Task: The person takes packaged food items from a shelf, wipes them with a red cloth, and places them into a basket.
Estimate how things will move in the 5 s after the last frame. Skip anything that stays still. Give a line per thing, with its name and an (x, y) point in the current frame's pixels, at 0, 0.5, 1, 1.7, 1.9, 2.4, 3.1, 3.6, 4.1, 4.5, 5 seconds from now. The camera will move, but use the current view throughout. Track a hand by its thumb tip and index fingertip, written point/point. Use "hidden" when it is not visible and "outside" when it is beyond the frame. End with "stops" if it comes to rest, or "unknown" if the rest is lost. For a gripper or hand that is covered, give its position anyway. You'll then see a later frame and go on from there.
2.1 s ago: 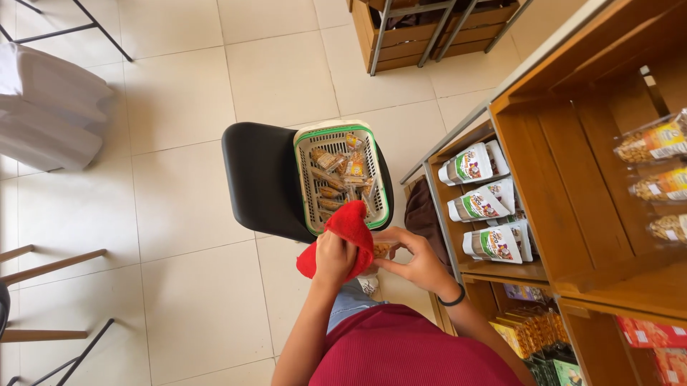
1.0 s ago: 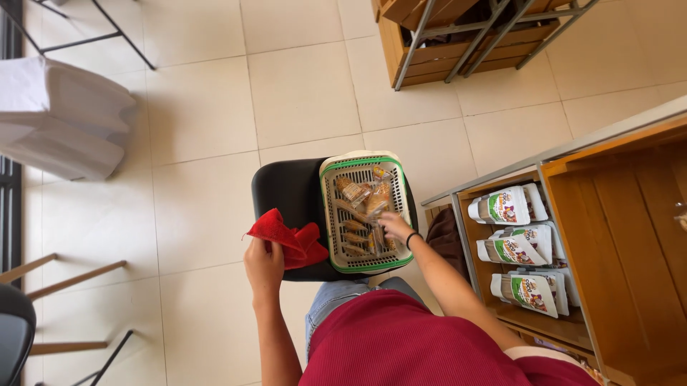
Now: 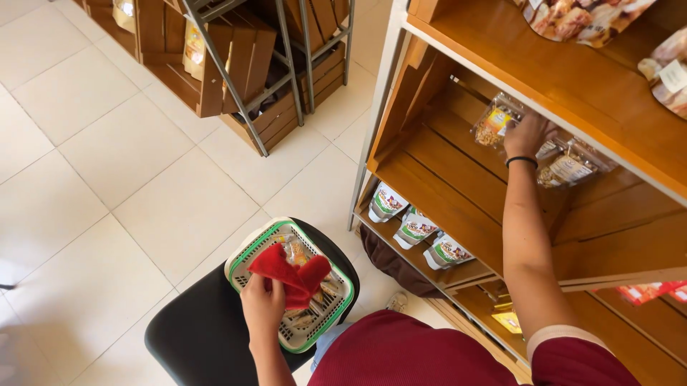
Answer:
red cloth: (290, 272) (267, 281) (310, 281) (263, 352) (267, 349) outside outside outside (286, 382) outside outside
clear bag of nuts with yellow label: (496, 122) (482, 119) (341, 237) (261, 371) (264, 371) outside (192, 358) (209, 350) (259, 360) outside outside
left hand: (276, 271)/(272, 273) (265, 279)/(262, 280) (311, 291)/(277, 258) (223, 322)/(250, 288) (237, 334)/(256, 306) outside/(194, 381) (205, 385)/(214, 366) (199, 383)/(196, 374) (282, 366)/(280, 344) outside/(288, 369) outside/(301, 385)
right hand: (509, 122)/(538, 99) (487, 109)/(499, 101) (376, 212)/(343, 203) (241, 362)/(232, 339) (250, 355)/(244, 340) (262, 374)/(266, 323) (233, 308)/(213, 284) (256, 293)/(230, 274) (294, 299)/(271, 274) (299, 358)/(269, 288) (310, 306)/(270, 299)

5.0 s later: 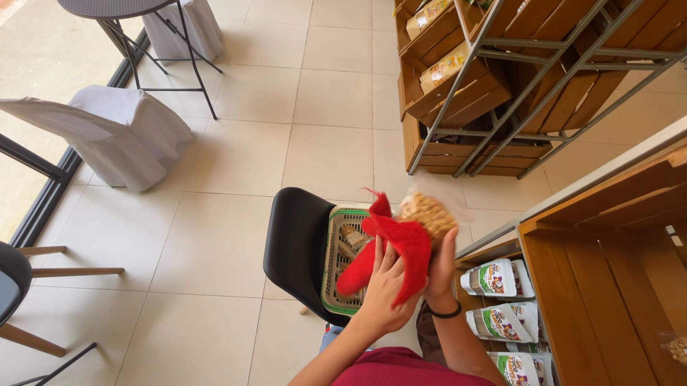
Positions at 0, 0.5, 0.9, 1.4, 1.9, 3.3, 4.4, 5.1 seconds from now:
red cloth: (393, 249) (379, 248) (404, 294) (352, 244) (291, 238) (461, 210) (525, 245) (496, 275)
clear bag of nuts with yellow label: (429, 214) (419, 229) (403, 224) (392, 232) (403, 254) (412, 285) stops
clear bag of nuts with yellow label: (677, 350) (677, 350) (677, 350) (677, 350) (677, 350) outside (526, 266) (504, 301)
left hand: (424, 282)/(424, 260) (385, 230)/(403, 242) (382, 231)/(403, 231) (355, 223)/(359, 227) (277, 221)/(290, 230) (468, 205)/(470, 206) (528, 307)/(546, 286) (496, 274)/(515, 271)
right hand: (458, 230)/(426, 208) (418, 242)/(417, 228) (395, 237)/(404, 220) (408, 239)/(408, 225) (414, 251)/(407, 241) outside (562, 283)/(561, 284) (579, 349)/(587, 350)

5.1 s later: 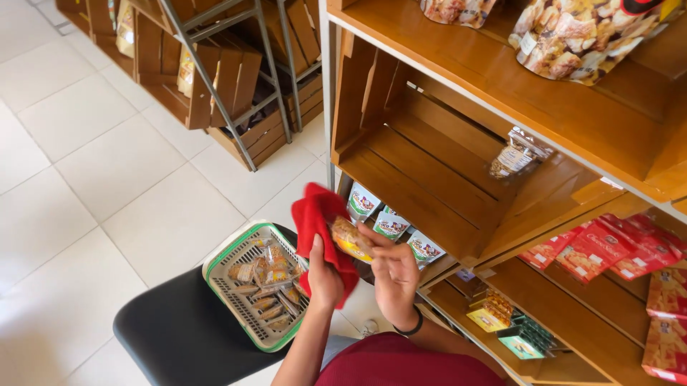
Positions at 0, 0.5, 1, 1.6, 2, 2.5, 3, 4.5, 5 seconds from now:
red cloth: (320, 236) (324, 280) (278, 284) (233, 300) (231, 285) (155, 317) (167, 313) (223, 308) (246, 308)
clear bag of nuts with yellow label: (352, 239) (388, 243) (325, 253) (230, 293) (246, 244) (197, 344) (224, 305) (254, 271) (240, 263)
left hand: (316, 237)/(332, 219) (320, 290)/(336, 276) (282, 292)/(278, 262) (209, 297)/(218, 277) (261, 318)/(262, 281) (172, 311)/(191, 305) (102, 319)/(131, 297) (243, 318)/(242, 296) (232, 309)/(257, 285)
right hand: (379, 257)/(383, 253) (371, 248)/(377, 224) (319, 252)/(334, 219) (251, 292)/(258, 257) (299, 240)/(251, 241) (204, 356)/(222, 322) (247, 302)/(244, 283) (295, 257)/(280, 240) (283, 249)/(265, 237)

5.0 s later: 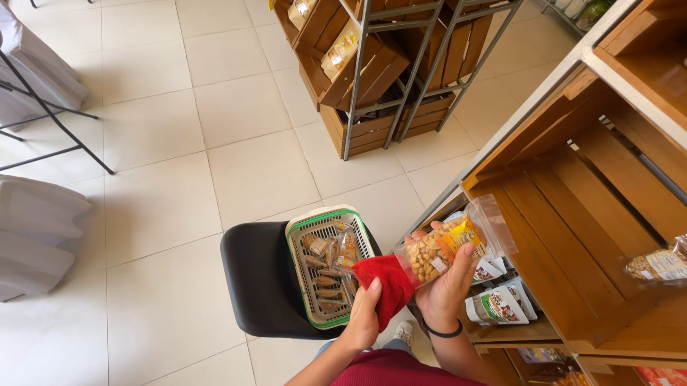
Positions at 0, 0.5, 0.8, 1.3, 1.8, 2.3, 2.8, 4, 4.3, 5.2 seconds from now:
red cloth: (384, 284) (393, 284) (397, 310) (379, 271) (356, 261) (337, 270) (324, 280) (365, 272) (395, 269) (367, 289)
clear bag of nuts with yellow label: (451, 244) (403, 239) (423, 256) (422, 224) (379, 290) (363, 293) (353, 296) (413, 258) (465, 244) (463, 262)
left hand: (376, 280)/(396, 268) (378, 260)/(394, 245) (391, 262)/(410, 259) (416, 293)/(408, 258) (370, 268)/(372, 238) (338, 256)/(351, 267) (321, 252)/(328, 269) (349, 255)/(377, 252) (390, 287)/(406, 294) (394, 288)/(403, 272)
right hand: (474, 248)/(443, 228) (425, 272)/(432, 220) (420, 270)/(424, 229) (454, 238)/(430, 213) (389, 294)/(366, 264) (345, 315)/(353, 276) (340, 310)/(344, 284) (410, 268)/(411, 249) (475, 254)/(454, 226) (481, 275)/(442, 242)

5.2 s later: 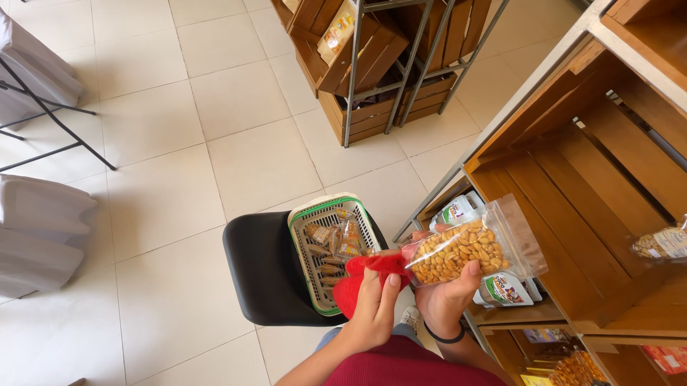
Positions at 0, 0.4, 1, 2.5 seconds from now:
red cloth: (367, 279) (389, 292) (447, 350) (351, 308)
clear bag of nuts with yellow label: (464, 249) (444, 247) (531, 323) (396, 296)
left hand: (394, 277)/(403, 260) (381, 281)/(402, 274) (447, 337)/(449, 307) (396, 304)/(382, 300)
right hand: (482, 261)/(443, 229) (455, 262)/(431, 227) (540, 344)/(508, 289) (403, 294)/(405, 288)

